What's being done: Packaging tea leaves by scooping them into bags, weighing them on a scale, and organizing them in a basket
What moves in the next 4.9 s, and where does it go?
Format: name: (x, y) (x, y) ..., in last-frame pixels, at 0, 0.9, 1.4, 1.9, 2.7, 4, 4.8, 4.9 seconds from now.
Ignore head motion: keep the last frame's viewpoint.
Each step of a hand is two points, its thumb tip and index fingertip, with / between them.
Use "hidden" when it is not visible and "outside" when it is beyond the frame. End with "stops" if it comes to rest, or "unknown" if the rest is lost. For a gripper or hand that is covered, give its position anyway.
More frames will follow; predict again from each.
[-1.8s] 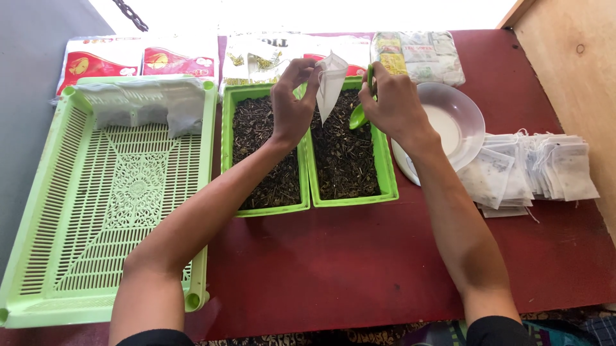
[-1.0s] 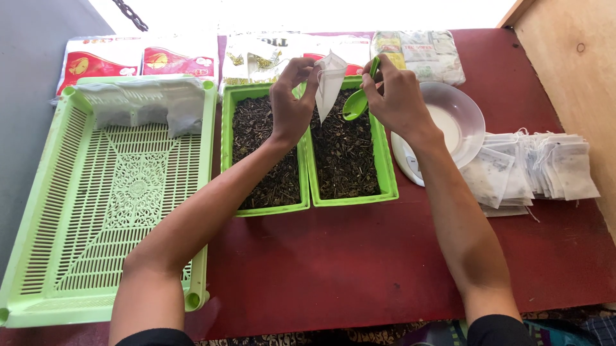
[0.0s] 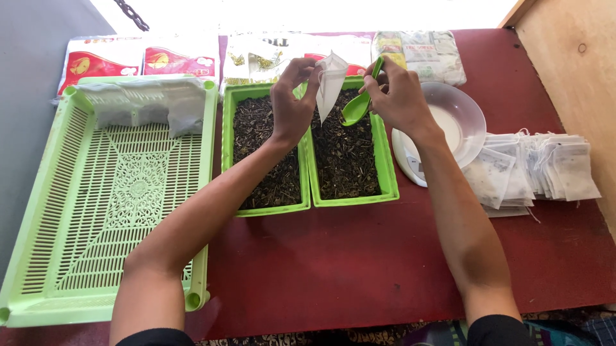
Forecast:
white drawstring tea bag: (330, 84) (330, 83) (332, 83) (349, 99) (350, 102) (333, 77) (326, 76) (326, 79)
green plastic spoon: (362, 99) (358, 99) (370, 91) (418, 53) (388, 56) (362, 114) (367, 85) (366, 85)
left hand: (320, 70)/(319, 65) (321, 73)/(319, 68) (324, 73)/(320, 70) (348, 95)/(341, 90) (349, 94)/(341, 90) (324, 65)/(324, 62) (317, 65)/(316, 61) (318, 66)/(317, 62)
right hand: (367, 76)/(366, 79) (363, 78)/(364, 80) (384, 68)/(381, 66) (439, 28)/(434, 28) (398, 45)/(394, 40) (350, 94)/(361, 94) (368, 71)/(375, 72) (367, 72)/(375, 74)

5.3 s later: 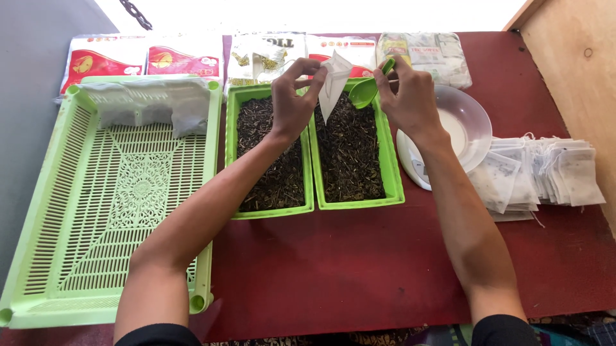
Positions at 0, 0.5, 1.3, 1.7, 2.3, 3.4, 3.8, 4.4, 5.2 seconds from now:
white drawstring tea bag: (333, 85) (337, 84) (347, 90) (349, 95) (345, 89) (336, 78) (336, 82) (339, 77) (355, 101)
green plastic spoon: (370, 86) (367, 88) (415, 59) (404, 49) (396, 50) (369, 79) (375, 105) (386, 96) (413, 58)
left hand: (326, 71)/(325, 68) (329, 69)/(329, 67) (345, 81)/(339, 76) (347, 82)/(344, 79) (336, 75)/(334, 69) (326, 68)/(325, 63) (327, 69)/(326, 65) (329, 71)/(329, 63) (352, 89)/(350, 86)
right hand: (375, 72)/(378, 71) (375, 72)/(377, 75) (433, 36)/(432, 40) (416, 37)/(419, 42) (401, 49)/(409, 47) (359, 96)/(365, 88) (375, 81)/(380, 84) (393, 69)/(392, 76) (430, 35)/(431, 44)

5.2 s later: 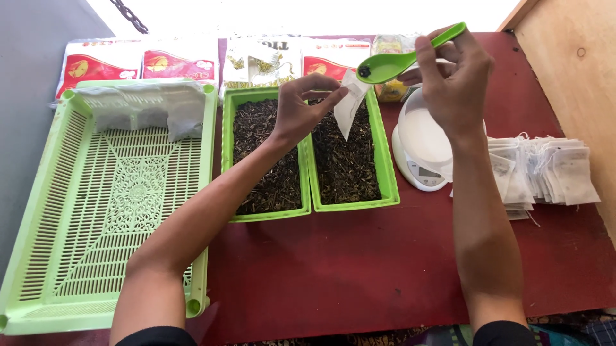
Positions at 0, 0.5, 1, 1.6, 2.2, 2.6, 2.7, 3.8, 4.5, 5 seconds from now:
white drawstring tea bag: (348, 103) (349, 105) (337, 88) stops
green plastic spoon: (404, 60) (386, 62) (391, 83) (369, 113) (368, 113) (368, 117) (369, 117) (372, 131) (376, 129) (373, 115)
left hand: (346, 92)/(343, 88) (344, 89)/(340, 84) (330, 74)/(328, 65) (330, 76)/(329, 67) stops
right hand: (420, 37)/(422, 46) (393, 61)/(400, 56) (397, 64)/(405, 67) (368, 98)/(381, 99) (370, 96)/(373, 94) (370, 100)/(370, 100) (369, 100)/(370, 101) (371, 108)/(374, 114) (378, 105)/(378, 113) (377, 95)/(381, 102)

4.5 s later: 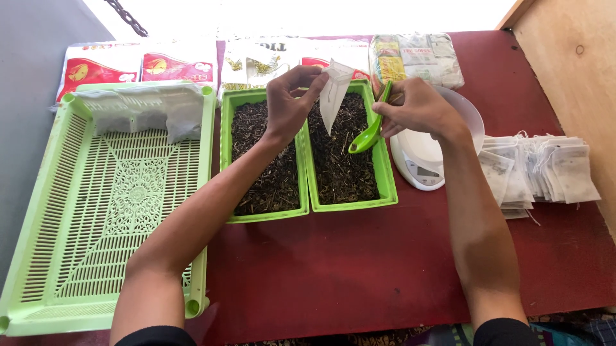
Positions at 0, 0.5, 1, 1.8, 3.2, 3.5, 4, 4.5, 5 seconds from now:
white drawstring tea bag: (334, 94) (335, 92) (338, 91) (338, 85) (323, 75) (313, 71) (311, 71) (313, 73) (317, 80)
green plastic spoon: (372, 129) (370, 115) (369, 110) (372, 100) (365, 76) (349, 81) (341, 84) (350, 87) (361, 89)
left hand: (327, 76)/(325, 70) (327, 76)/(325, 70) (329, 80)/(324, 76) (329, 82)/(328, 70) (315, 68)/(310, 61) (301, 58)/(298, 55) (297, 56)/(295, 51) (301, 59)/(298, 55) (307, 64)/(305, 61)
right hand: (374, 105)/(375, 112) (373, 94)/(378, 101) (365, 93)/(372, 100) (381, 79)/(382, 79) (370, 63)/(374, 64) (351, 78)/(353, 77) (345, 87)/(343, 80) (356, 89)/(353, 78) (370, 81)/(370, 79)

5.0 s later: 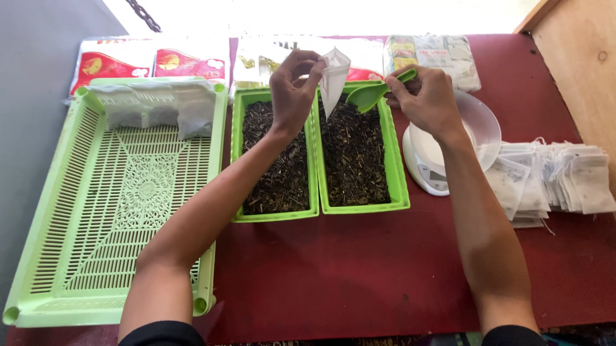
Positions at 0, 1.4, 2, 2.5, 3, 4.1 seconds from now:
white drawstring tea bag: (332, 81) (354, 97) (330, 65) (335, 80) (337, 84) (336, 86)
green plastic spoon: (376, 91) (395, 56) (384, 81) (383, 94) stops
left hand: (323, 64)/(320, 61) (347, 83)/(344, 75) (318, 59)/(315, 51) (323, 65)/(324, 61) (325, 68)/(326, 66) (326, 70)/(327, 65)
right hand: (386, 83)/(386, 81) (412, 53)/(412, 51) (394, 69)/(396, 66) (390, 79)/(390, 82) (390, 79)/(388, 80) (391, 84)/(391, 83)

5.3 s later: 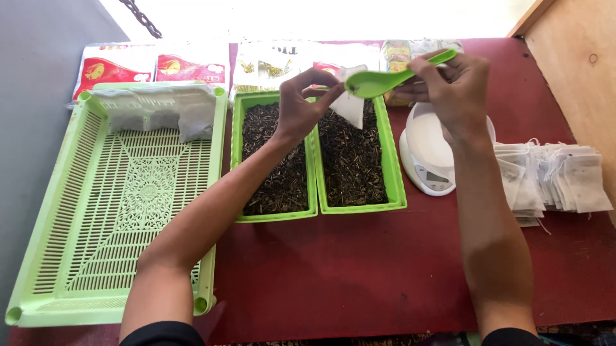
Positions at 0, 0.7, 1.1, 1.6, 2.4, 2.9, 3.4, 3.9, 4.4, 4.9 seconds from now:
white drawstring tea bag: (349, 104) (349, 104) (344, 92) (339, 83) (340, 88) (340, 89) (341, 88) (350, 103) (346, 93) (334, 93)
green plastic spoon: (393, 79) (391, 62) (401, 59) (380, 91) (370, 98) (375, 98) (387, 92) (396, 62) (392, 77) (375, 115)
left hand: (345, 88)/(339, 82) (346, 88)/(341, 82) (337, 79)/(334, 75) (330, 74)/(328, 61) (333, 76)/(331, 67) (333, 75)/(332, 66) (335, 79)/(335, 69) (344, 88)/(341, 77) (336, 80)/(337, 72) (328, 75)/(334, 67)
right hand: (410, 62)/(407, 64) (406, 57)/(406, 60) (416, 54)/(416, 57) (386, 81)/(390, 79) (377, 89)/(377, 88) (384, 86)/(383, 86) (402, 75)/(398, 79) (411, 55)/(411, 53) (398, 70)/(402, 65) (378, 95)/(390, 103)

